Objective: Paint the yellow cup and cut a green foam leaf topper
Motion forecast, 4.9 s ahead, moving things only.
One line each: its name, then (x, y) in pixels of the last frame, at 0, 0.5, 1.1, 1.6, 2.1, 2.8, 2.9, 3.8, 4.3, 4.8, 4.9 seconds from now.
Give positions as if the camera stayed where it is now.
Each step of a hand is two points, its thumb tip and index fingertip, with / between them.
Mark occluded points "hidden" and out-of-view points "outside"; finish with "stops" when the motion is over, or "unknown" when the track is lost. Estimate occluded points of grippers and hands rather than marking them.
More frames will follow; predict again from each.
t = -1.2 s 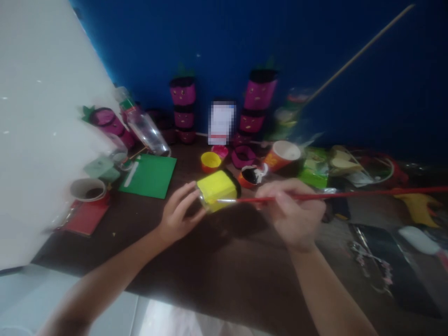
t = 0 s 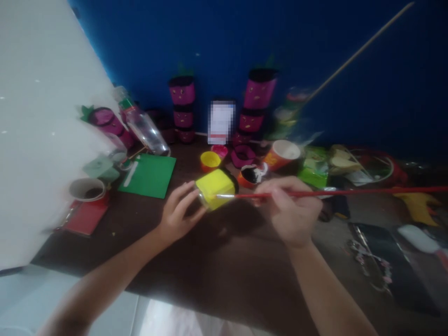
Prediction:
long red paintbrush: (306, 193) (304, 196) (306, 195) (307, 193) (300, 185) (300, 185) (304, 184) (299, 187) (305, 195) stops
left hand: (203, 206)/(199, 190) (203, 207)/(197, 187) (204, 208)/(196, 186) (205, 207)/(195, 185) (205, 207)/(195, 184) (205, 207)/(196, 185) (205, 208)/(196, 186) (206, 209)/(196, 185) (204, 208)/(193, 184) stops
right hand: (268, 188)/(265, 193) (269, 191)/(265, 196) (270, 189)/(266, 194) (274, 185)/(269, 190) (267, 181)/(261, 186) (269, 177)/(263, 185) (271, 178)/(264, 185) (267, 181)/(260, 189) (264, 191)/(261, 196) stops

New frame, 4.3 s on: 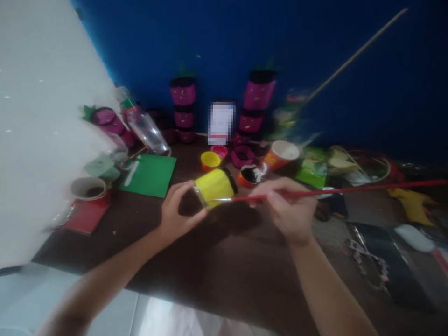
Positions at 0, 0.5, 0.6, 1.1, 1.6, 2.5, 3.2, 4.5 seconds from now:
yellow cup with black rim: (214, 188) (213, 187) (213, 187) (207, 180) (179, 164) (186, 166) (183, 164) (197, 170)
long red paintbrush: (302, 193) (302, 193) (302, 194) (313, 193) (262, 161) (272, 166) (258, 156) (271, 167)
left hand: (204, 207)/(194, 183) (205, 205)/(192, 183) (204, 206)/(192, 182) (203, 199)/(185, 178) (185, 178)/(165, 172) (190, 182)/(171, 174) (187, 180)/(169, 173) (198, 190)/(179, 175)
right hand: (263, 190)/(260, 194) (262, 187)/(257, 193) (262, 189)/(258, 194) (280, 181)/(273, 183) (234, 156)/(231, 159) (241, 157)/(238, 159) (229, 155)/(227, 160) (239, 167)/(236, 175)

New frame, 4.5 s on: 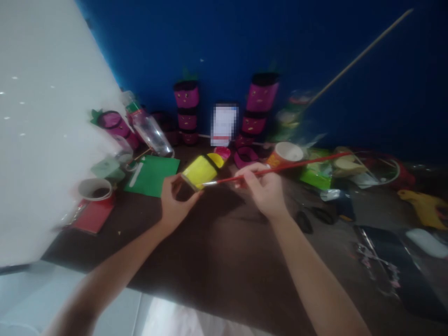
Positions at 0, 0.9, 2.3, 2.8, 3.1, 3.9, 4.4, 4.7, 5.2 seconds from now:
yellow cup with black rim: (200, 172) (202, 174) (203, 175) (202, 175) (205, 176) stops
long red paintbrush: (274, 169) (277, 169) (284, 173) (298, 171) (287, 174) (286, 179) (288, 178) stops
left hand: (201, 191)/(182, 177) (202, 193)/(184, 178) (202, 192)/(186, 184) (195, 186)/(190, 184) stops
right hand: (242, 169)/(240, 177) (246, 169)/(242, 177) (249, 171)/(244, 177) (274, 164)/(264, 170) (251, 171)/(246, 178) (247, 174)/(241, 182) stops

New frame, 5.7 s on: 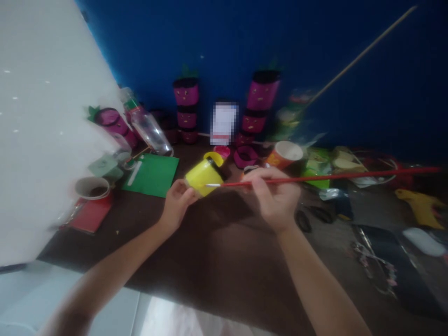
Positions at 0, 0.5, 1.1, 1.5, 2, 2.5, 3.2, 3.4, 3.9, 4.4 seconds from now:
long red paintbrush: (293, 179) (288, 170) (285, 172) (293, 172) (291, 172) (286, 176) (294, 180) (290, 181) (285, 187) (286, 190)
left hand: (194, 187)/(190, 186) (196, 190)/(192, 185) (198, 192)/(192, 184) (196, 190)/(192, 184) (191, 182)/(188, 187) (191, 182)/(188, 187) (186, 180)/(191, 181) (185, 178)/(192, 181) (182, 177)/(194, 182) (181, 177)/(196, 183)
right hand: (253, 175)/(246, 182) (253, 169)/(249, 180) (248, 171)/(245, 181) (253, 171)/(247, 181) (251, 174)/(247, 181) (244, 176)/(238, 183) (248, 179)/(241, 183) (245, 180)/(239, 185) (241, 183)/(234, 189) (239, 185)/(233, 189)

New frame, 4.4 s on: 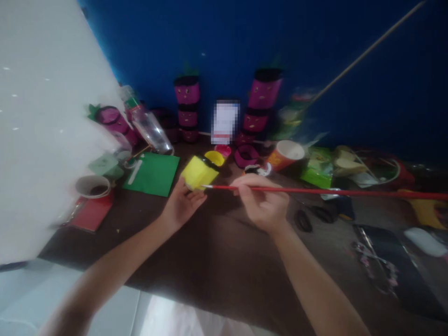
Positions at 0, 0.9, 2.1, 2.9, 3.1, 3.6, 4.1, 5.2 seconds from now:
yellow cup with black rim: (200, 173) (186, 165) (179, 159) (190, 167) (191, 167) (192, 166) (192, 167) (196, 168)
long red paintbrush: (288, 189) (312, 174) (301, 150) (282, 161) (287, 162) (290, 165) (292, 166) (291, 175)
left hand: (181, 176)/(197, 182) (177, 170)/(182, 173) (159, 169)/(185, 171) (173, 171)/(194, 177) (173, 172)/(193, 179) (172, 172)/(194, 180) stops
right hand: (241, 184)/(235, 188) (295, 163)/(283, 166) (271, 141)/(261, 146) (242, 167)/(236, 171) (247, 166)/(239, 169) (247, 168)/(239, 172) (248, 169)/(238, 173) (245, 178)/(236, 181)

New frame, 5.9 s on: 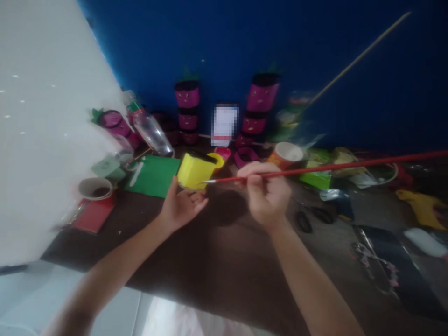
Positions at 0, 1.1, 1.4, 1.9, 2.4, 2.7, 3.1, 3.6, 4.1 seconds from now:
long red paintbrush: (290, 172) (291, 176) (298, 176) (292, 172) (292, 171) (293, 172) (287, 174) (301, 173) (288, 168)
right hand: (251, 175)/(241, 178) (251, 176)/(242, 180) (258, 175)/(247, 177) (253, 175)/(244, 181) (253, 174)/(242, 180) (254, 174)/(243, 180) (252, 177)/(242, 181) (267, 173)/(256, 175) (245, 173)/(242, 179)

